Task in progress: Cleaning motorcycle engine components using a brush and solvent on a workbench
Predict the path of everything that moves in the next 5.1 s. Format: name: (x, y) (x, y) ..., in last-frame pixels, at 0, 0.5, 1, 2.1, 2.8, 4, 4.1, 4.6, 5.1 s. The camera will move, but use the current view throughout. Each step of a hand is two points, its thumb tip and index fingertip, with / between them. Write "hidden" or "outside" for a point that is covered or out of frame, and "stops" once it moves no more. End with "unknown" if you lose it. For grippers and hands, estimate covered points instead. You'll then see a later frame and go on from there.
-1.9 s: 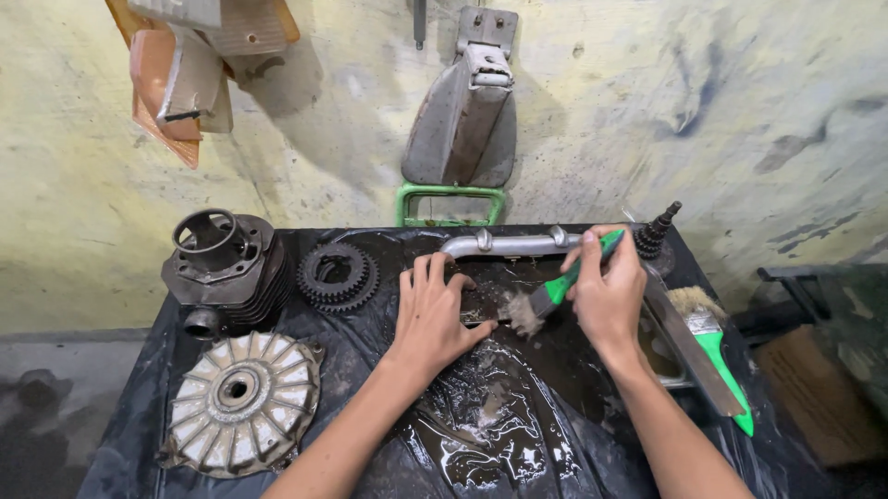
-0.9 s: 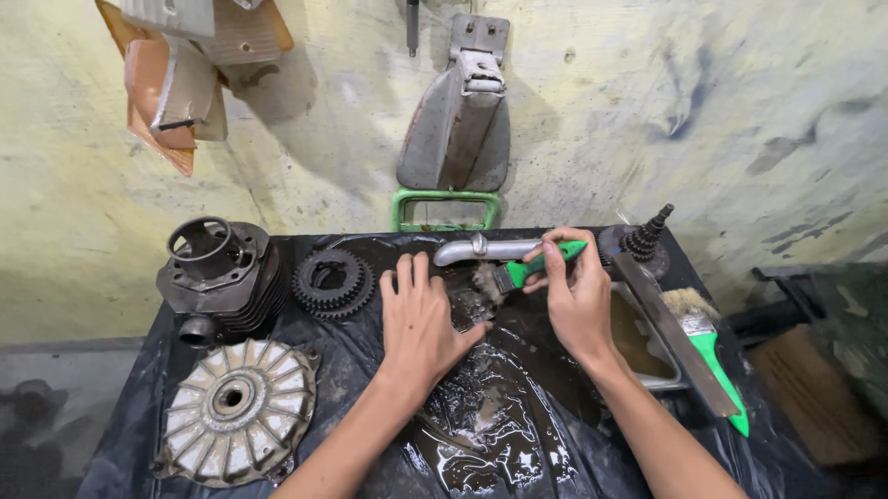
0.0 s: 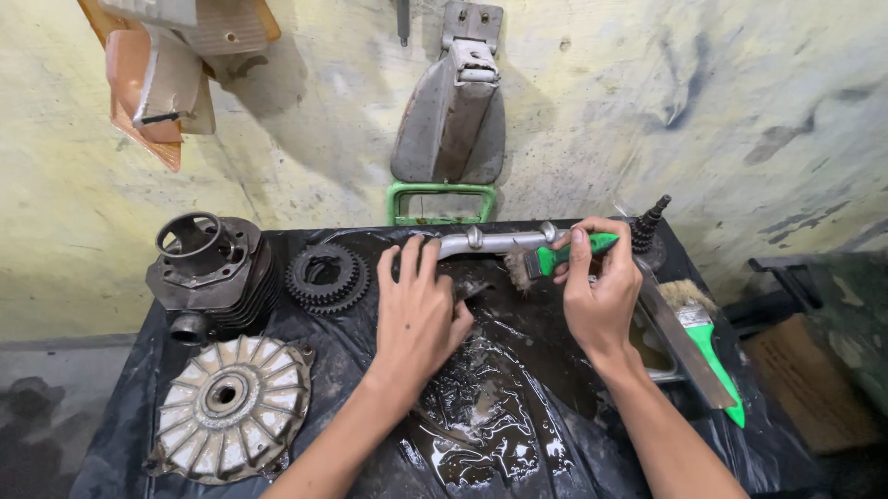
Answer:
green-handled brush with dirty bristles: (555, 258) (527, 280) (489, 300) (507, 284) (488, 292) (494, 283) (490, 295) (488, 283) (487, 302)
small dark greasy metal part: (463, 295) (456, 314) (446, 320) (448, 315) (447, 314) (457, 312) stops
left hand: (456, 310)/(440, 295) (440, 306)/(426, 300) (430, 346)/(420, 329) (424, 337)/(425, 330) (419, 333)/(423, 325) (434, 335)/(435, 328) stops
right hand: (583, 231)/(579, 232) (569, 247)/(555, 243) (509, 270)/(502, 266) (526, 260)/(526, 251) (501, 275)/(496, 257) (504, 279)/(499, 277) (507, 279)/(501, 282) (501, 282)/(492, 279) (499, 284)/(492, 283)

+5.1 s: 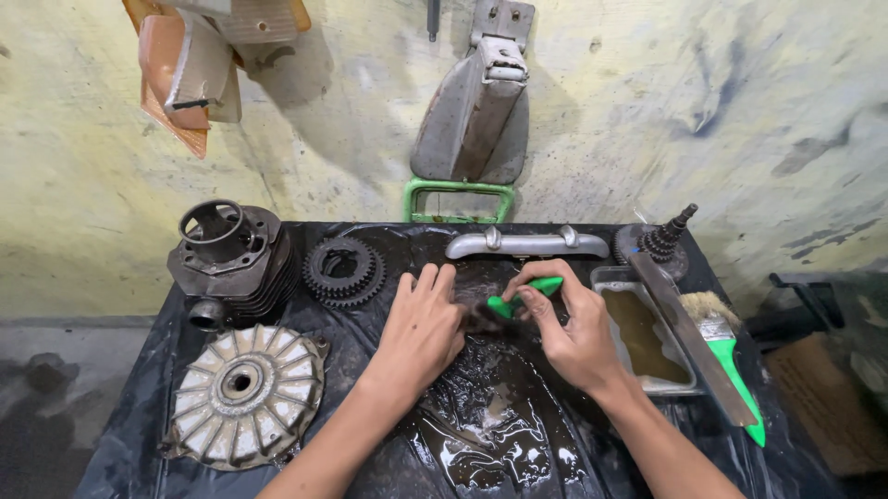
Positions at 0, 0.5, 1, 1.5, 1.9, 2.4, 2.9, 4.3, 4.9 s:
green-handled brush with dirty bristles: (508, 304) (510, 305) (509, 297) (493, 310) (516, 303) (544, 294) (577, 278) (559, 286) (535, 291)
left hand: (453, 334)/(451, 322) (450, 334)/(450, 324) (435, 338)/(433, 308) (436, 341)/(430, 309) (436, 341)/(430, 310) (441, 342)/(436, 326) (473, 337)/(463, 329) (485, 338)/(438, 296) (487, 352)/(465, 294)
right hand: (522, 286)/(514, 285) (524, 286)/(517, 286) (527, 283)/(522, 286) (526, 292)/(515, 293) (556, 281)/(545, 279) (592, 277)/(582, 272) (627, 271)/(619, 263) (593, 269)/(585, 270) (561, 280)/(554, 276)

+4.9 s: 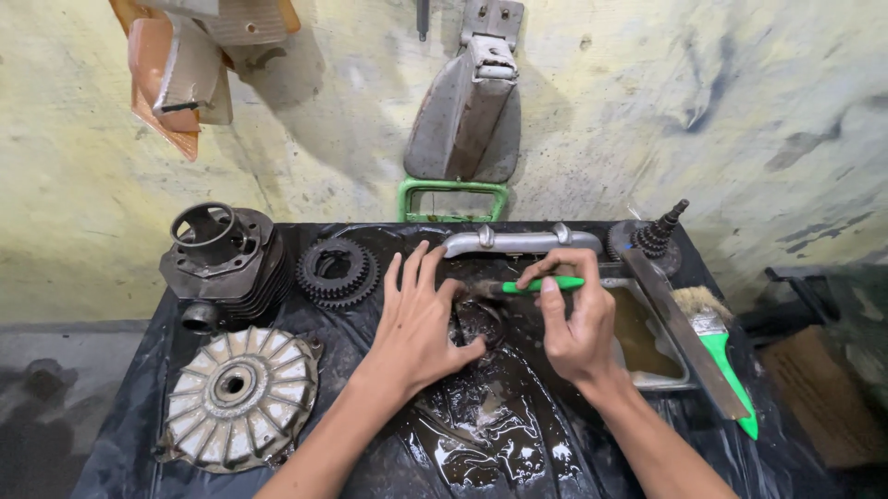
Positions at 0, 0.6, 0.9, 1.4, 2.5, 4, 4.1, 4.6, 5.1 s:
green-handled brush with dirty bristles: (524, 287) (531, 308) (533, 315) (517, 293) (526, 292) (519, 329) (530, 318) (528, 275) (539, 299)
small dark greasy metal part: (476, 322) (471, 318) (470, 315) (473, 316) (464, 322) (459, 301) (458, 300) (464, 307) (466, 315)
left hand: (480, 348)/(458, 292) (475, 359)/(448, 293) (476, 360)/(450, 289) (473, 361)/(449, 288) (450, 343)/(451, 285) (464, 316)/(428, 278) (464, 317)/(430, 280) (468, 329)/(435, 289) (474, 341)/(444, 298)
right hand: (550, 276)/(544, 271) (552, 295)/(546, 291) (551, 300)/(544, 296) (540, 291)/(533, 283) (553, 278)/(544, 274) (528, 322)/(520, 318) (534, 317)/(530, 310) (560, 269)/(556, 261) (573, 274)/(570, 263)

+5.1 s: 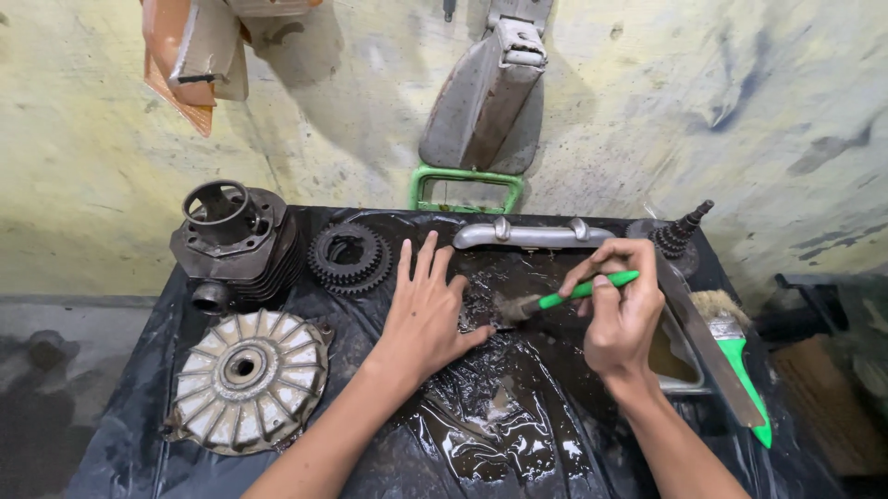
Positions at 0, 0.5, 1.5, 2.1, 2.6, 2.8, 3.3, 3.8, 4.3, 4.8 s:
green-handled brush with dirty bristles: (562, 297) (592, 286) (633, 257) (545, 276) (541, 293) (540, 291) (548, 281) (545, 283) (543, 275) (544, 296)
left hand: (488, 336)/(458, 291) (498, 327)/(450, 286) (504, 323)/(446, 296) (491, 322)/(452, 289) (501, 323)/(432, 292) (486, 351)/(431, 308) (498, 343)/(440, 316) (505, 338)/(469, 269) (493, 335)/(468, 269) (493, 334)/(466, 269)
right hand: (599, 273)/(596, 261) (624, 269)/(622, 249) (666, 237)/(668, 226) (567, 279)/(564, 257) (558, 299)/(552, 283) (555, 302)/(552, 277) (565, 290)/(566, 268) (569, 290)/(567, 273) stops

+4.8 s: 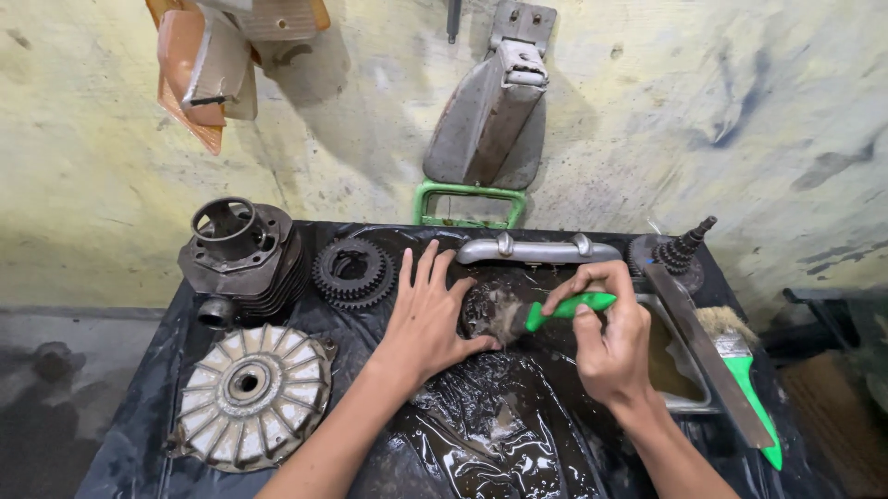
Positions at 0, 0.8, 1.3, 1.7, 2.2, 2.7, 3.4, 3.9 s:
green-handled brush with dirty bristles: (547, 312) (536, 308) (506, 303) (525, 319) (544, 278) (548, 287) (508, 310) (511, 304)
right hand: (577, 303)/(574, 292) (569, 302)/(569, 287) (523, 313)/(518, 299) (550, 313)/(545, 301) (573, 280)/(571, 269) (582, 285)/(581, 269) (524, 315)/(516, 297) (524, 315)/(514, 304)

